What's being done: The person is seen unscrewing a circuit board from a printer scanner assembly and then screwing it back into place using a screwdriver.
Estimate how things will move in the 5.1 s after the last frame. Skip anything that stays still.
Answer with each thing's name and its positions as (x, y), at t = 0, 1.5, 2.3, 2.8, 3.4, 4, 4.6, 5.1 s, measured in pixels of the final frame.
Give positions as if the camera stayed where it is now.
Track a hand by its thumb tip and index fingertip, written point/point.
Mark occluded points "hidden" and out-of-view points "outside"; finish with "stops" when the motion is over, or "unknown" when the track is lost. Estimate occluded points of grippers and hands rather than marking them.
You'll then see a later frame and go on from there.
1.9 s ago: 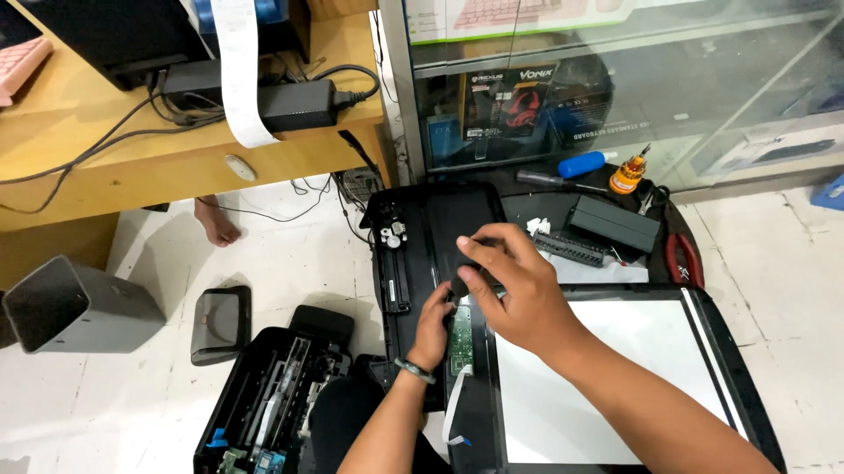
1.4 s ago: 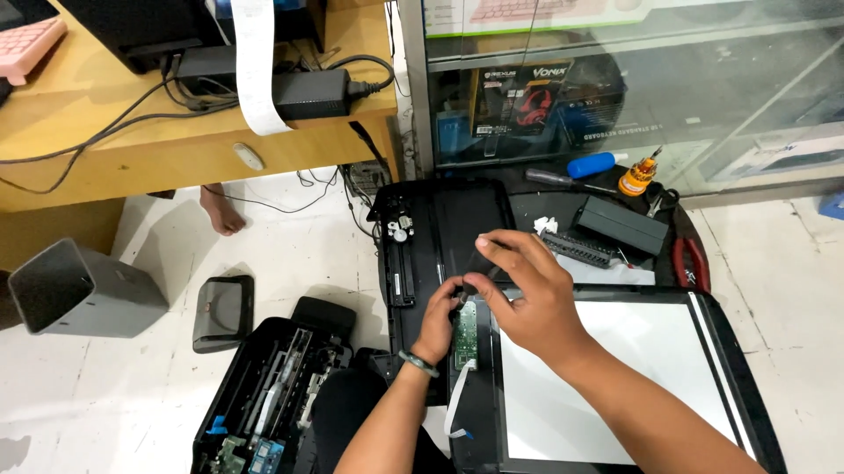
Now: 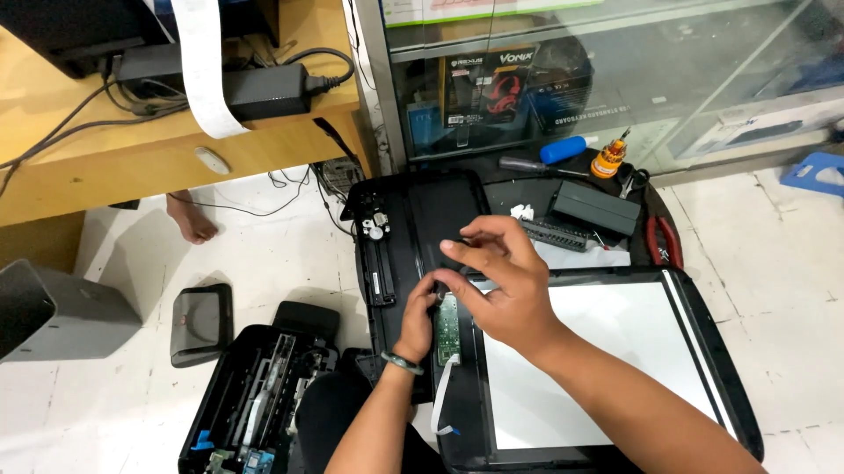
black-handled screwdriver: (462, 267) (446, 256) (457, 262) (456, 262) (449, 252) stops
right hand: (438, 267)/(440, 245) (444, 275)/(462, 211) (435, 256)/(449, 216) (433, 258)/(440, 231) (436, 253)/(447, 220) (443, 250)/(456, 211) (448, 248)/(442, 214) (452, 248)/(457, 212)

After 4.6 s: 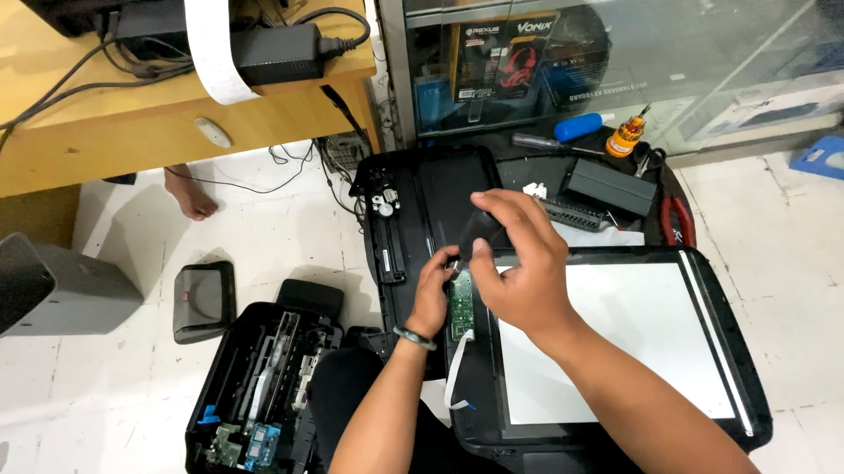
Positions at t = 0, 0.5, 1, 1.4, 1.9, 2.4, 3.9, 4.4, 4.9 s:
black-handled screwdriver: (475, 234) (476, 234) (480, 233) (483, 233) (488, 234) (501, 235) (465, 267) (456, 280) (500, 237)
left hand: (450, 276)/(462, 256) (451, 276)/(466, 255) (447, 277)/(461, 253) (448, 277)/(462, 253) (450, 279)/(464, 253) (450, 278)/(470, 251) (418, 251)/(449, 227) (420, 254)/(449, 232) (432, 259)/(458, 237)
right hand: (474, 229)/(470, 193) (477, 230)/(485, 192) (484, 228)/(484, 192) (485, 229)/(483, 187) (489, 235)/(493, 186) (501, 237)/(517, 183) (467, 274)/(462, 270) (461, 283)/(450, 270) (494, 244)/(489, 245)

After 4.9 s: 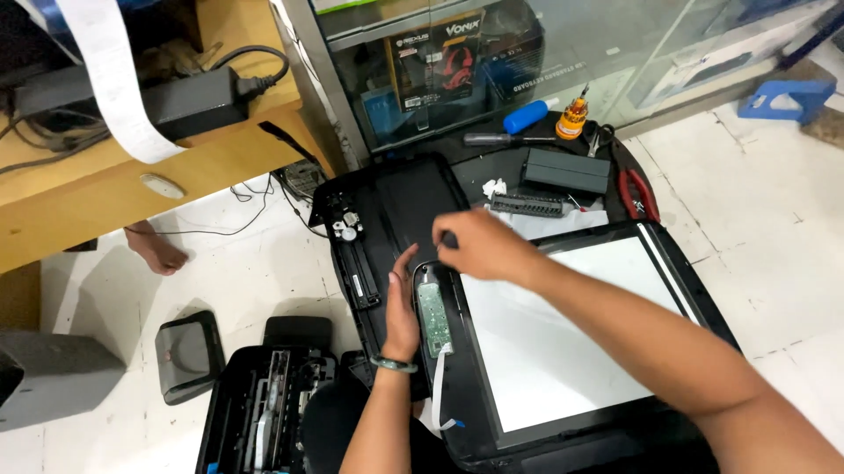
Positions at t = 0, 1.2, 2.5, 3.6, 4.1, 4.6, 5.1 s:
black-handled screwdriver: (451, 241) (470, 150) (523, 264) (506, 270) (500, 273) (455, 283) (438, 275)
black scanner assembly with glass and white panel: (570, 334) (565, 334) (578, 331) (582, 319) (581, 320) stops
left hand: (389, 273)/(414, 246) (404, 273)/(419, 247) (430, 308)/(429, 243) (425, 304)/(419, 243) stops
right hand: (445, 249)/(442, 250) (468, 166)/(474, 162) (542, 266)/(578, 222) (510, 276)/(537, 227) (502, 278)/(529, 230) (442, 294)/(449, 239) (435, 290)/(422, 243)

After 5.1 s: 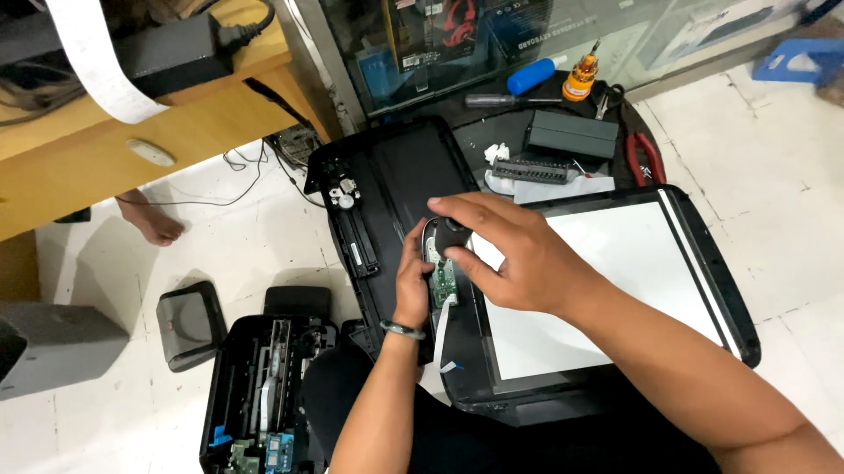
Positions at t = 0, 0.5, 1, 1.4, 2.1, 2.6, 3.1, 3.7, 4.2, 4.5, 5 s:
black-handled screwdriver: (448, 237) (458, 236) (470, 213) (450, 212) (460, 205) (462, 218) (458, 217) (456, 222) (450, 224) (474, 215) (437, 221)
left hand: (427, 273)/(422, 224) (426, 275)/(422, 228) (427, 273)/(422, 226) (425, 270)/(420, 223) (436, 260)/(424, 224) (436, 265)/(424, 218) (437, 265)/(427, 219) (438, 260)/(427, 218) (434, 254)/(427, 216) (439, 255)/(427, 215) (440, 248)/(428, 215)
right hand: (445, 253)/(432, 202) (464, 231)/(440, 210) (448, 216)/(462, 177) (444, 221)/(450, 173) (425, 215)/(452, 140) (472, 226)/(455, 180) (425, 228)/(476, 150) (426, 226)/(449, 189) (446, 229)/(453, 184) (450, 213)/(471, 177) (420, 239)/(458, 185)

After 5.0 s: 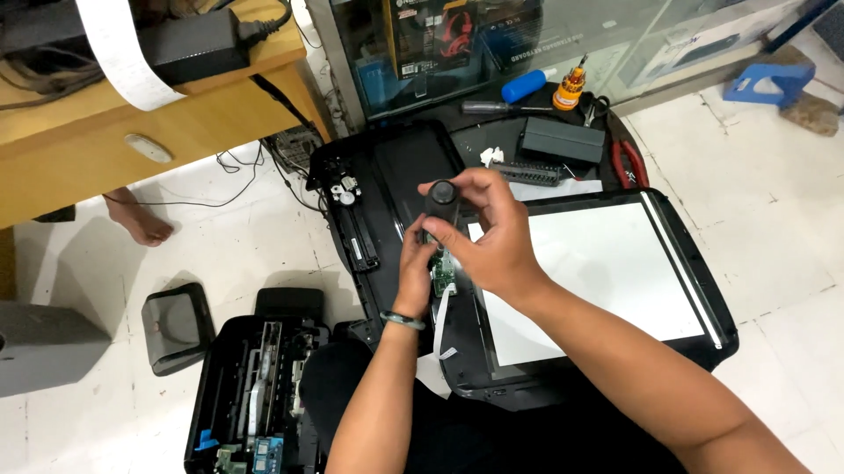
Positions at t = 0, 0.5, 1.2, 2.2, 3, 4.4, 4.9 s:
black-handled screwdriver: (440, 209) (457, 209) (450, 205) (448, 218) (450, 205) (461, 200) (497, 191)
right hand: (424, 226)/(459, 176) (433, 218)/(454, 172) (473, 204)/(462, 164) (465, 218)/(452, 182) (425, 220)/(463, 175) (445, 211)/(454, 167) (473, 199)/(483, 162)

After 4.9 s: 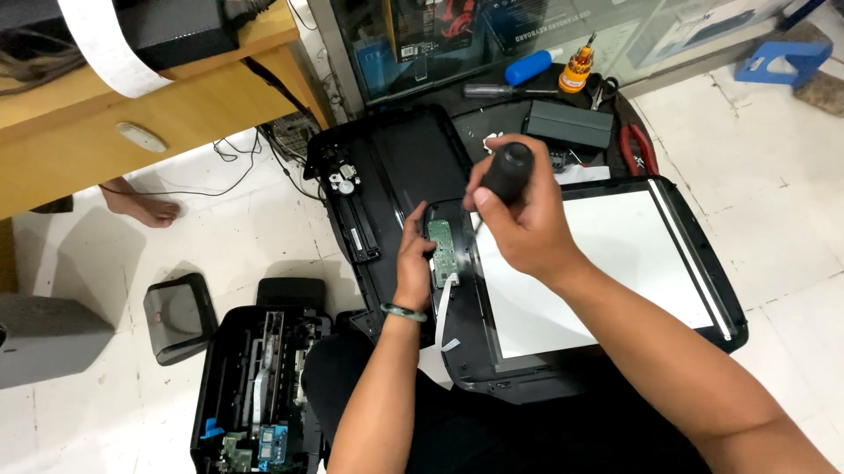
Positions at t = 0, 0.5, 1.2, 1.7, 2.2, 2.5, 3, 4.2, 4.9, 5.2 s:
black-handled screwdriver: (502, 182) (456, 251) (459, 228) (453, 242) (459, 179) (488, 107) (477, 110) (518, 209) (517, 203) (504, 207)
left hand: (433, 251)/(424, 204) (423, 241)/(421, 204) (426, 237)/(425, 201) (427, 243)/(426, 202) (429, 241)/(428, 204) (427, 243)/(433, 208) (429, 245)/(435, 209) (444, 273)/(432, 199) stops
right hand: (476, 190)/(487, 151) (450, 259)/(442, 229) (456, 239)/(444, 215) (453, 247)/(428, 215) (461, 196)/(454, 173) (499, 123)/(496, 113) (491, 126)/(486, 118) (514, 218)/(512, 177) (511, 209)/(508, 172) (492, 218)/(505, 165)

